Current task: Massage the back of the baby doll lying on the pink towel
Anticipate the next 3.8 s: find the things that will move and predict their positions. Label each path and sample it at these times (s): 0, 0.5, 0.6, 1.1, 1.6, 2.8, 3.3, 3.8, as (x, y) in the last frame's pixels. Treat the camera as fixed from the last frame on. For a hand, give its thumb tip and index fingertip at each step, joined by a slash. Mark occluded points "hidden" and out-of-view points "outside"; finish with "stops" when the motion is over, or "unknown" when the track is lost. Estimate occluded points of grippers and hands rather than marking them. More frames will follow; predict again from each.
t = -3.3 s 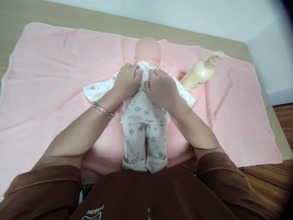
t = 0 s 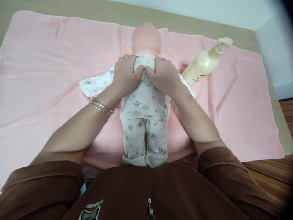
right hand: (147, 65)/(153, 69) (146, 66)/(153, 67) (146, 66)/(154, 66) (146, 66)/(153, 67) (146, 77)/(149, 64) (150, 62)/(154, 67) (149, 66)/(152, 70) (148, 71)/(151, 67)

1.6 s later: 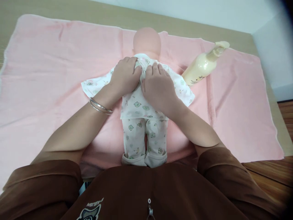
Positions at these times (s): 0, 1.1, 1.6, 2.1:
left hand: (144, 65)/(140, 71) (147, 73)/(143, 76) (145, 69)/(145, 70) (142, 66)/(140, 69)
right hand: (146, 79)/(149, 66) (151, 64)/(155, 69) (149, 68)/(152, 72) (148, 72)/(151, 69)

